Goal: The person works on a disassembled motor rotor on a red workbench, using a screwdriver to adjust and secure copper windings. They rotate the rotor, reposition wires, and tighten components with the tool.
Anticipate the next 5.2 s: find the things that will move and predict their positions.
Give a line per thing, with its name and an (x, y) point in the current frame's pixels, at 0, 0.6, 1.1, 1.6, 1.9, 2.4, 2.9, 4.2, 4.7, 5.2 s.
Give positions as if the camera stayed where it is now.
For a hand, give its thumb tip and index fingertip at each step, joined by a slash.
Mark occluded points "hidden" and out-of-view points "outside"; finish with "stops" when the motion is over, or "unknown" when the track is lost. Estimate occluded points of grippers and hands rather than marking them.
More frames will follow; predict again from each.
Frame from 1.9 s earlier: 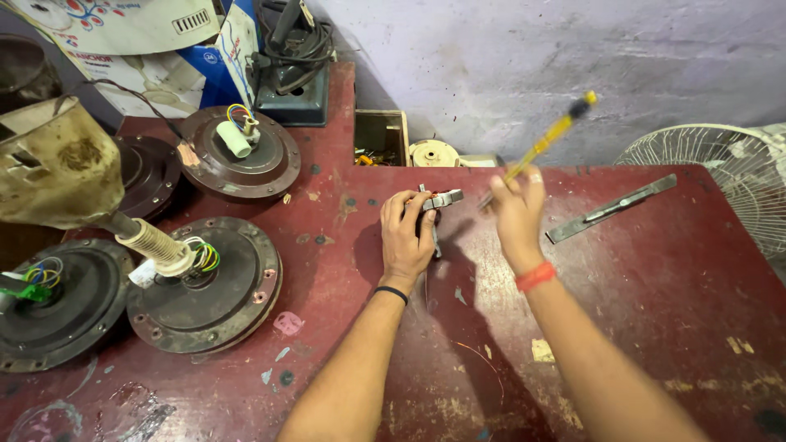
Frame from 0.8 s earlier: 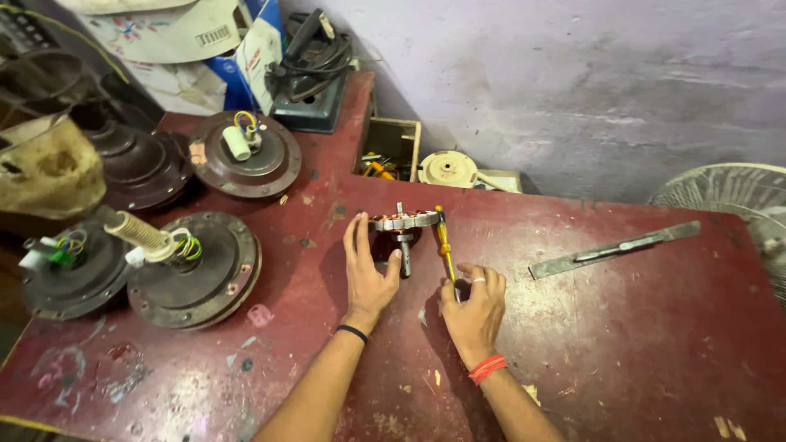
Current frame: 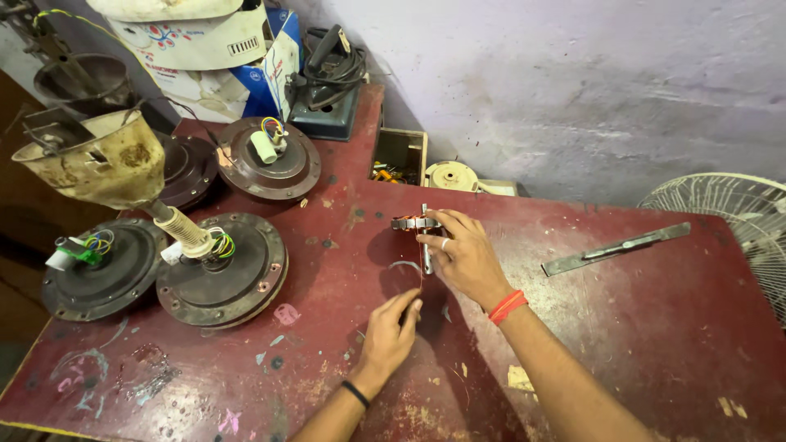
yellow-handled screwdriver: (481, 266) (460, 283) stops
left hand: (417, 303)/(416, 289) (393, 249)/(401, 252) (420, 210)/(422, 215) (422, 225)/(429, 237) (423, 226)/(430, 238) (427, 229)/(434, 246) (422, 240)/(428, 246) (431, 232)/(423, 240) (415, 303)/(414, 304) (430, 280)/(434, 279)
right hand: (432, 250)/(419, 237) (428, 239)/(428, 229) (440, 232)/(441, 215) (442, 230)/(434, 204) (444, 234)/(433, 206) (442, 234)/(433, 206) (439, 236)/(431, 207) (437, 234)/(435, 208) (436, 235)/(438, 211) (438, 245)/(434, 217)

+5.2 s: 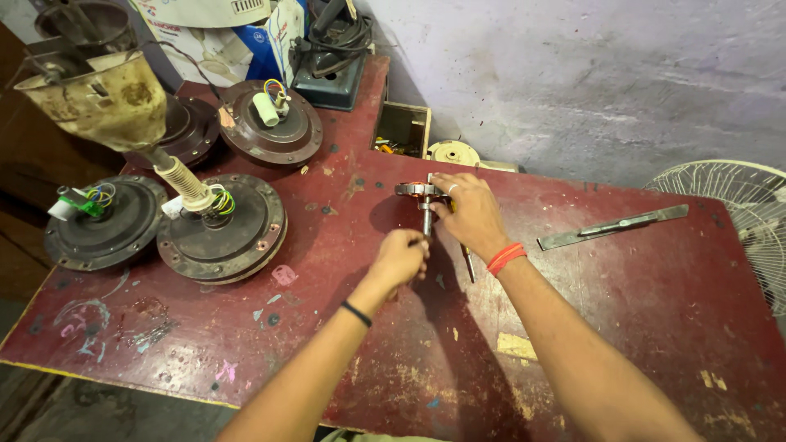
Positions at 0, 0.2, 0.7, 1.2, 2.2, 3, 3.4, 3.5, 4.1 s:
left hand: (424, 244)/(428, 244) (415, 271)/(420, 273) (411, 267)/(416, 279) (419, 197)/(426, 208) (418, 190)/(427, 203) (414, 211)/(417, 225) (415, 215)/(420, 224) (416, 216)/(419, 224) (413, 270)/(414, 275)
right hand: (434, 208)/(431, 180) (430, 219)/(421, 195) (426, 219)/(423, 205) (437, 197)/(439, 182) (434, 200)/(426, 171) (432, 196)/(424, 174) (430, 196)/(425, 174) (428, 198)/(425, 174) (433, 197)/(434, 177)

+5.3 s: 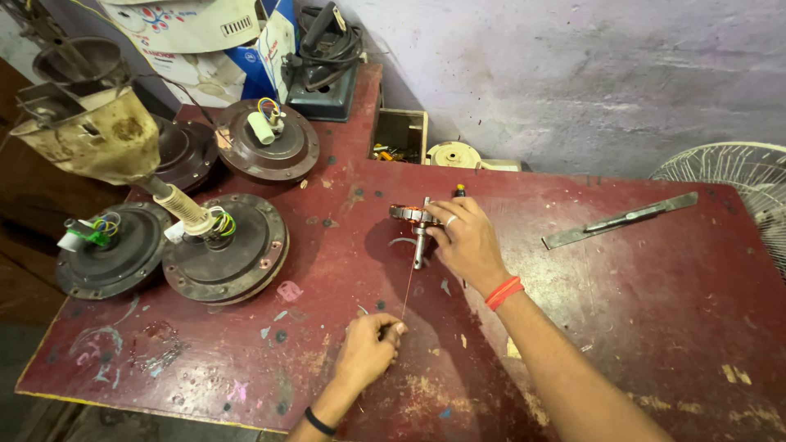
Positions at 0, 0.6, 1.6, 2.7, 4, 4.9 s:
left hand: (399, 326)/(403, 331) (390, 298)/(392, 300) (415, 217)/(424, 236) (408, 229)/(416, 247) (402, 230)/(414, 240) (409, 238)/(416, 252)
right hand: (428, 231)/(425, 207) (423, 240)/(420, 229) (428, 223)/(428, 206) (422, 227)/(423, 196) (420, 228)/(414, 201) (421, 230)/(419, 202)

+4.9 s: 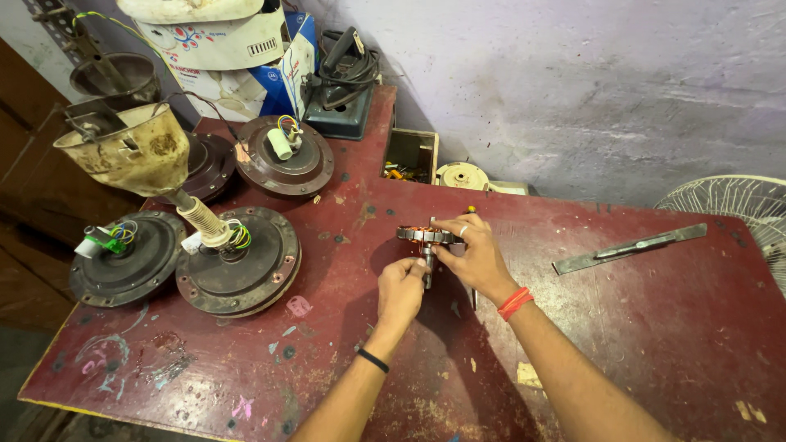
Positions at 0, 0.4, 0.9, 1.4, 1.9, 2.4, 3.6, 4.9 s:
left hand: (422, 259)/(428, 272) (419, 268)/(424, 278) (418, 300)/(420, 314) (433, 250)/(435, 259) (421, 305)/(417, 309) (426, 321)/(419, 331) (417, 237)/(422, 238) (412, 235)/(408, 238)
right hand: (434, 251)/(434, 223) (433, 247)/(436, 226) (434, 250)/(437, 224) (441, 246)/(443, 228) (444, 246)/(447, 227) (438, 263)/(428, 240) (439, 257)/(437, 241) (435, 247)/(434, 226)

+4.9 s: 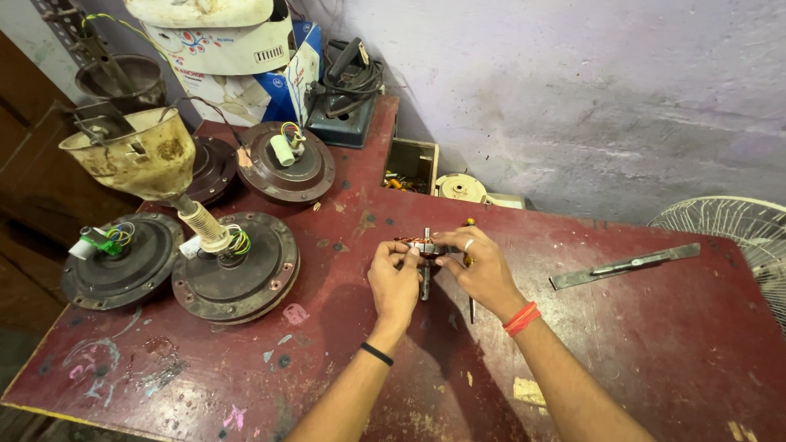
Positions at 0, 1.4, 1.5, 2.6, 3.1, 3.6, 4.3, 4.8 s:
motor rotor with copper windings: (426, 249) (432, 249) (431, 249) (439, 272) (437, 271) (438, 278) (430, 291) (429, 294)
left hand: (413, 248)/(409, 251) (421, 271)/(425, 270) (421, 273)/(423, 272) (424, 256)/(422, 231) (407, 238)/(422, 241) (433, 243)/(437, 240) (423, 250)/(430, 255) (425, 256)/(431, 262)
right hand: (437, 261)/(436, 240) (441, 260)/(442, 241) (440, 260)/(442, 242) (456, 259)/(455, 237) (457, 245)/(451, 235) (454, 250)/(446, 242) (445, 257)/(442, 260) (444, 260)/(445, 263)

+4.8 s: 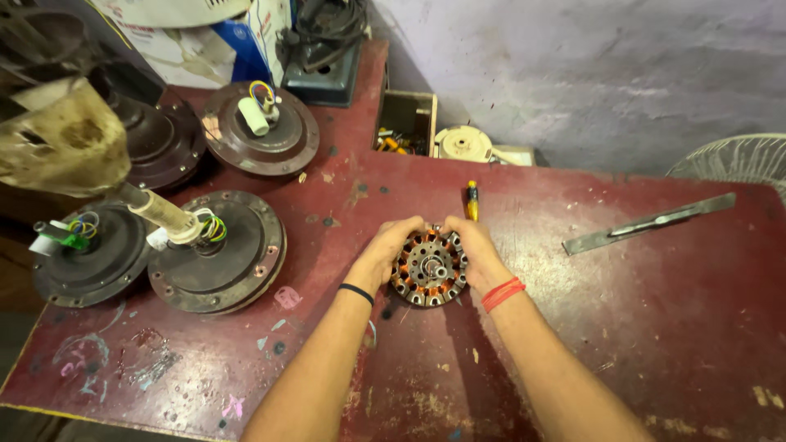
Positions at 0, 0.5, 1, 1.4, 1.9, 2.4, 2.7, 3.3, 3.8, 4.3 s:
motor rotor with copper windings: (429, 266) (432, 263) (432, 263) (434, 262) (434, 262) (434, 262) (433, 263) (433, 265) (431, 266) (439, 253)
left hand: (422, 226)/(430, 232) (427, 222)/(433, 232) (430, 223)/(438, 226) (428, 222)/(434, 232) (428, 222)/(429, 233) (427, 221)/(427, 235) (427, 222)/(427, 236) (431, 223)/(438, 229) (415, 232)/(423, 231) (414, 246)/(430, 224)
right hand: (445, 227)/(446, 231) (448, 225)/(440, 225) (447, 227)/(440, 225) (448, 226)/(442, 223) (449, 225)/(443, 224) (450, 225)/(442, 225) (449, 225)/(443, 225) (446, 228)/(444, 228) (444, 240)/(440, 230) (444, 259)/(446, 241)

